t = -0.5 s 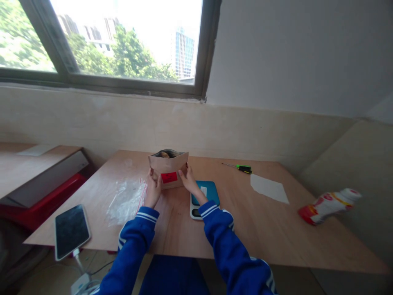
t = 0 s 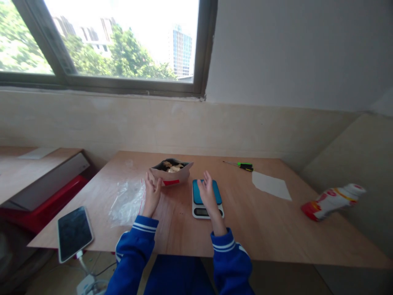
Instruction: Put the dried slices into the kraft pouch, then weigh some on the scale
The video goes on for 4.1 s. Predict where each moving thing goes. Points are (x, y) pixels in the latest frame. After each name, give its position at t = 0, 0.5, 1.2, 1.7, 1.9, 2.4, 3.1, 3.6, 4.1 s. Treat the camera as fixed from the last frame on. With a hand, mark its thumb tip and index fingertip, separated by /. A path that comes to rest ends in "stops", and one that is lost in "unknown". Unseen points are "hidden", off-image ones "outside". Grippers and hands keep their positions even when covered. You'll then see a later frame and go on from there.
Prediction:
kraft paper pouch: (171, 177) (172, 187) (170, 180) (173, 183) stops

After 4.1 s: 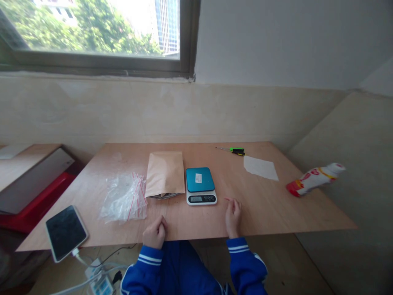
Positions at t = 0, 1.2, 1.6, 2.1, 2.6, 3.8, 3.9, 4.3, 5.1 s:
left hand: (160, 224)/(165, 228) (159, 222)/(165, 226) (159, 223)/(165, 226) (157, 195)/(158, 181) (152, 191)/(160, 179) (155, 189)/(160, 180) (157, 188)/(161, 179) (159, 186)/(161, 179) (161, 188)/(162, 185)
right hand: (231, 199)/(224, 199) (225, 199)/(219, 200) (225, 199)/(219, 201) (175, 204)/(172, 201) (164, 192)/(163, 195) (196, 186)/(194, 180) (181, 192)/(177, 188) (164, 193)/(172, 183) (170, 187)/(176, 183)

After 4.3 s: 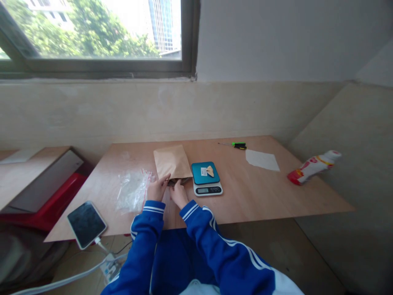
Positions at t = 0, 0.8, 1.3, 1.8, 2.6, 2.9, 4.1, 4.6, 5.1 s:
dark dried slice: hidden hidden hidden (174, 187) (188, 184) (201, 174) stops
left hand: (167, 181)/(169, 174) (170, 183)/(170, 179) (168, 188)/(169, 185) (173, 192)/(173, 192) (165, 190)/(166, 184) (165, 190)/(167, 185) (166, 185)/(169, 180) stops
right hand: (172, 186)/(179, 178) (178, 181)/(182, 177) (171, 190)/(173, 181) (178, 189)/(176, 184) (192, 186)/(193, 189) (205, 175)/(205, 177) (173, 185)/(181, 182) (176, 189)/(181, 184) (182, 191)/(183, 188)

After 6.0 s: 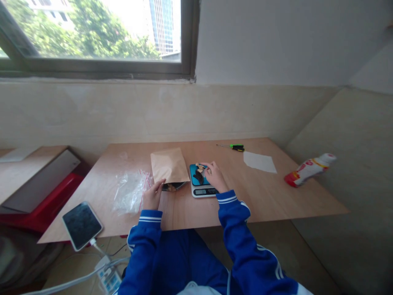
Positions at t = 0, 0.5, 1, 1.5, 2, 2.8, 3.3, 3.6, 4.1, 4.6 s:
brown dried slice: hidden hidden (173, 192) (208, 179) stops
small clear zip bag: hidden hidden hidden hidden hidden (137, 201) (164, 175) (183, 182) (189, 187) (185, 180)
left hand: (162, 185)/(165, 180) (161, 184)/(164, 180) (160, 185)/(163, 180) (160, 185)/(162, 181) (160, 186)/(163, 182) (140, 199)/(140, 196) (162, 191)/(162, 185) (186, 196)/(186, 200) (178, 191)/(176, 199) (179, 186)/(179, 192)
right hand: (205, 171)/(199, 165) (170, 194)/(175, 185) (172, 198)/(173, 193) (208, 183)/(207, 175) (217, 183)/(213, 180) (219, 185)/(215, 184) (194, 187)/(189, 183) (186, 189)/(184, 186) (197, 196)/(199, 200) (207, 181)/(206, 170)

